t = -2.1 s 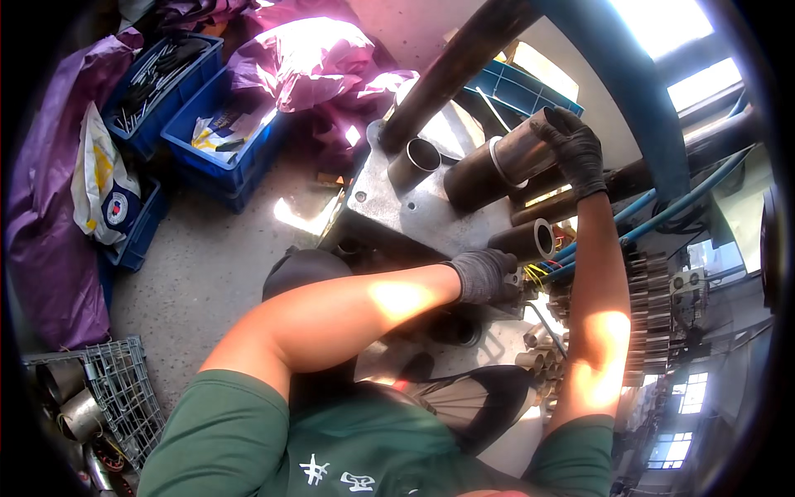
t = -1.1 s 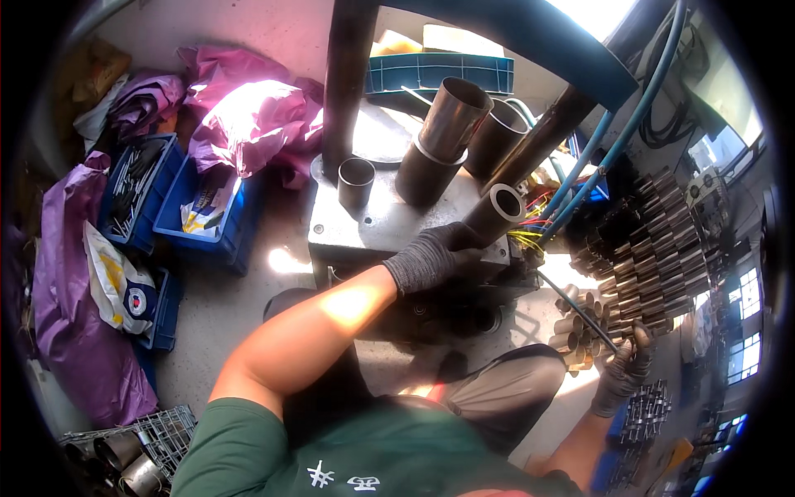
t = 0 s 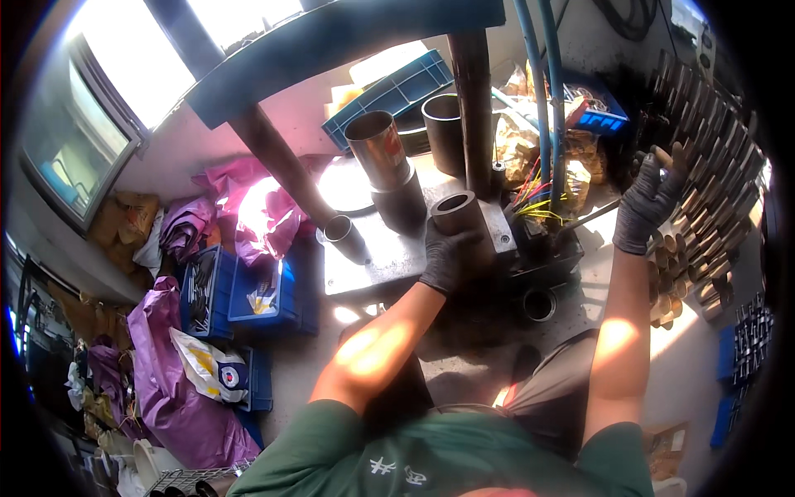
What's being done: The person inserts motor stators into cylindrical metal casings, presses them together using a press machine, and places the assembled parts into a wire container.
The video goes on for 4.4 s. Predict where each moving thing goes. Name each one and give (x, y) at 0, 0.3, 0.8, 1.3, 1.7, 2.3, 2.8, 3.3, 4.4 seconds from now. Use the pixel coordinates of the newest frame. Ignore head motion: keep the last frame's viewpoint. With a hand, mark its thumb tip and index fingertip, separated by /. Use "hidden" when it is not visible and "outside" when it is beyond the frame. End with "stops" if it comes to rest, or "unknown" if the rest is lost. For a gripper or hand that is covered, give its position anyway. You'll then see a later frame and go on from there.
thick-walled steel pressing sleeve: (461, 226) (373, 178) (361, 93) (362, 94) (369, 98) (367, 105) (368, 105) (368, 105) (375, 105)
small thin steel tube: (345, 237) (345, 237) (345, 237) (345, 237) (345, 237) (345, 237) (346, 234) (325, 94) (350, 63)
press lever with ball knob: (594, 214) (602, 219) (606, 221) (609, 227) (613, 237) (606, 260) (603, 268) (600, 265) (596, 291)
left hand: (478, 234)/(458, 208) (404, 186)/(366, 150) (378, 90)/(361, 72) (381, 96)/(356, 79) (371, 94)/(361, 68) (368, 97)/(356, 74) (367, 234)/(333, 229) (367, 98)/(335, 78) (381, 71)/(347, 73)
right hand: (649, 158)/(673, 141) (657, 161)/(658, 146) (651, 153)/(651, 146) (645, 160)/(649, 147) (646, 191)/(647, 179) (633, 291)/(623, 257) (603, 313)/(618, 261) (629, 307)/(626, 300) (607, 360)/(618, 364)

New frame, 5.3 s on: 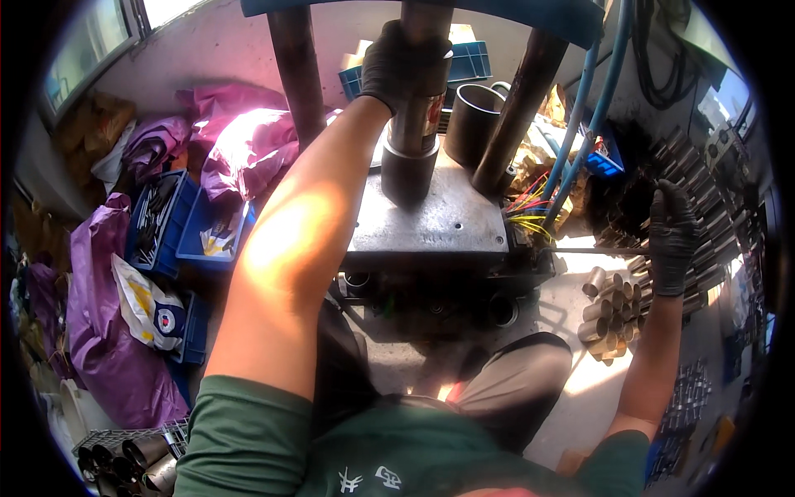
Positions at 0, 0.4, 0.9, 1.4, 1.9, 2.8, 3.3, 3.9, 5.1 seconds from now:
small thin steel tube: (427, 24) (425, 22) (422, 30) (420, 41) (418, 50) (416, 61) (414, 62) (416, 68) hidden
press lever with ball knob: (606, 251) (571, 305) (570, 306) (569, 307) (569, 304) (572, 298) stops
left hand: (449, 47)/(409, 35) (452, 49)/(409, 34) (443, 53)/(404, 40) (443, 64)/(406, 47) (440, 70)/(406, 56) (436, 80)/(407, 64) stops
right hand: (658, 201)/(659, 188) (580, 370)/(579, 363) (571, 370)/(581, 377) (572, 373)/(578, 374) (579, 371)/(580, 369) (581, 364)/(582, 357) (586, 359)/(583, 354) (583, 363)/(584, 363) (583, 367)/(585, 364)

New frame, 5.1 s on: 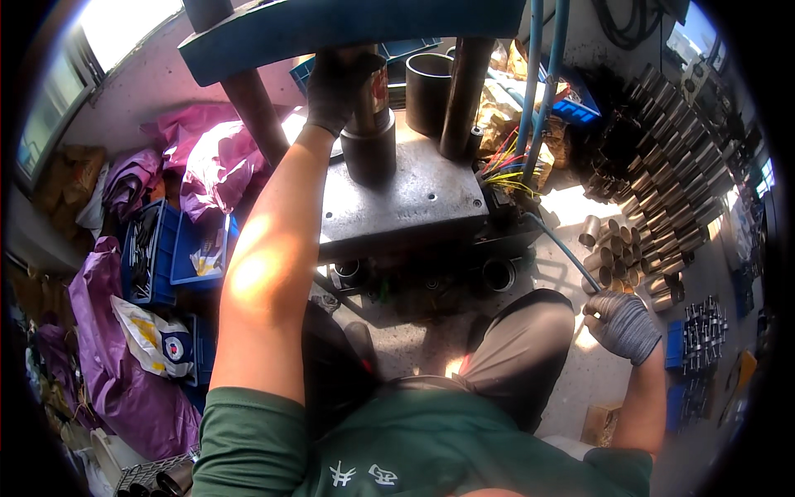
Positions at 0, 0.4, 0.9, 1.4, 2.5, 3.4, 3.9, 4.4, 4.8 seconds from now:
press lever with ball knob: (566, 252) (566, 255) (566, 255) (566, 255) (570, 237) (590, 178) (595, 176) (602, 186) (603, 200)
right hand: (588, 322)/(590, 319) (592, 323)/(591, 321) (584, 323)/(588, 323) (585, 319)/(588, 319) (612, 266)/(611, 252) (593, 93)/(610, 89) (592, 96)/(608, 96) (601, 109)/(615, 107) (613, 133)/(622, 129)

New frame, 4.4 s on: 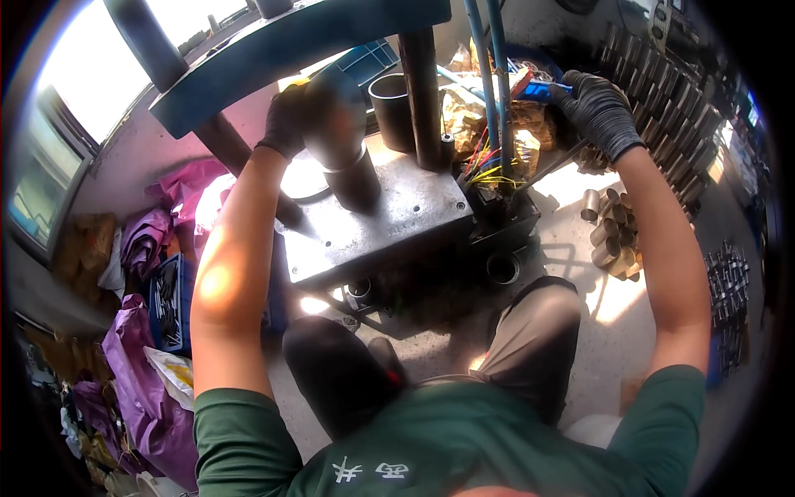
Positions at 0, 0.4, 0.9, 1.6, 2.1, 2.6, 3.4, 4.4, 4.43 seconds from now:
shiny steel motor casing: (339, 135) (339, 135) (339, 135) (339, 135) (339, 135) (337, 131) (455, 161) (464, 184) (463, 185)
small thin steel tube: hidden hidden (309, 89) (295, 97) (292, 230) (292, 210) (283, 232) stops
dark cylindrical support die: (354, 183) (354, 183) (354, 183) (354, 183) (354, 183) (355, 185) (397, 184) (406, 197) (405, 197)
press lever with ball knob: (556, 163) (555, 178) (557, 211) (549, 233) (531, 243) stops
left hand: (328, 104)/(318, 100) (329, 102)/(323, 101) (329, 104)/(326, 96) (332, 106)/(313, 109) (297, 225)/(298, 228) (307, 206)/(299, 203) (345, 180)/(353, 179) (326, 223)/(322, 208) (327, 229)/(322, 214)
right hand: (548, 86)/(565, 79) (563, 107)/(576, 99) (584, 188)/(597, 174) (576, 233)/(583, 209) (467, 262)/(460, 248) (333, 136)/(317, 109) (460, 146)/(463, 145) (474, 163)/(473, 165) (472, 164)/(471, 165)

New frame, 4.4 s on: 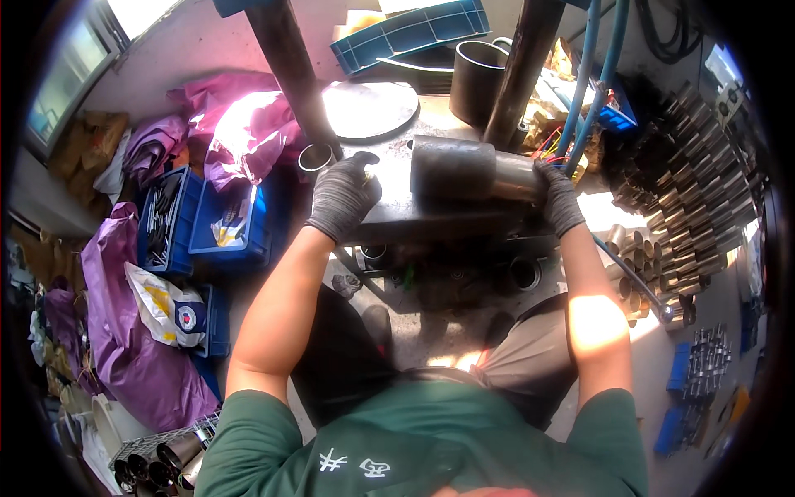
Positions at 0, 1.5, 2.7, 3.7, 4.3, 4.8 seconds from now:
shiny steel motor casing: (517, 178) (539, 97) (484, 114) (529, 109) (555, 116) (531, 170)
dark cylindrical support die: (453, 169) (456, 135) (468, 176) (471, 163) (475, 148) (475, 148)
motor stator with colored wires: (369, 184) (351, 193) stops
left hand: (374, 177)/(372, 159) (436, 143)/(419, 131) (443, 155)/(436, 144) (435, 161)/(422, 142) (445, 178)/(439, 150) (436, 193)/(437, 154)
right hand: (539, 161)/(534, 162) (533, 71)/(539, 67) (466, 132)/(506, 85) (489, 131)/(549, 88) (574, 123)/(558, 104) (577, 148)/(514, 136)

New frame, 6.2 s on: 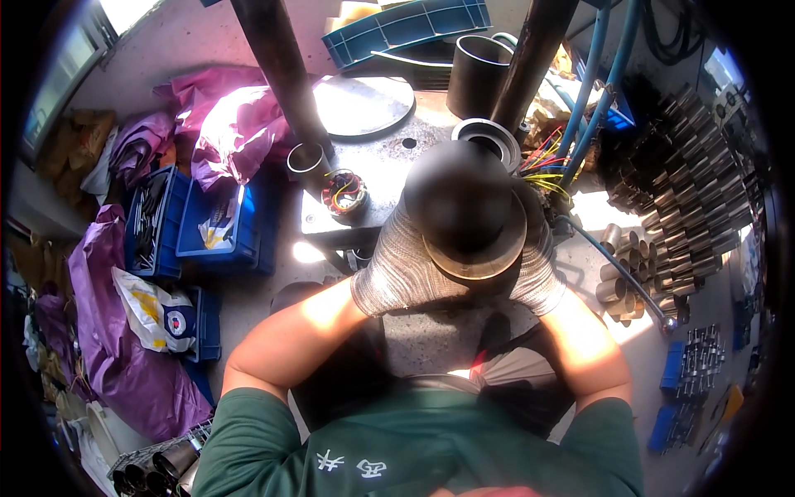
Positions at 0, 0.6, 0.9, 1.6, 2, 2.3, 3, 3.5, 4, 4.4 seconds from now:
shiny steel motor casing: (470, 217) (448, 203) (458, 204) (445, 184) (425, 190) (431, 196) (484, 243) (574, 294) (526, 373) (575, 290)
left hand: (492, 275)/(480, 178) (458, 259)/(432, 148) (417, 212)/(449, 171) (401, 168)/(448, 165) (374, 157)/(432, 162) (379, 160)/(441, 167) (480, 294)/(479, 191) (454, 250)/(469, 221) (410, 214)/(406, 198) (423, 228)/(421, 205)
right hand: (457, 253)/(486, 181) (543, 201)/(476, 194) (535, 204)/(454, 209) (453, 247)/(509, 182) (492, 240)/(500, 181) (518, 231)/(504, 171) (513, 238)/(491, 218) (579, 299)/(575, 298) (527, 367)/(524, 365) (572, 297)/(570, 295)

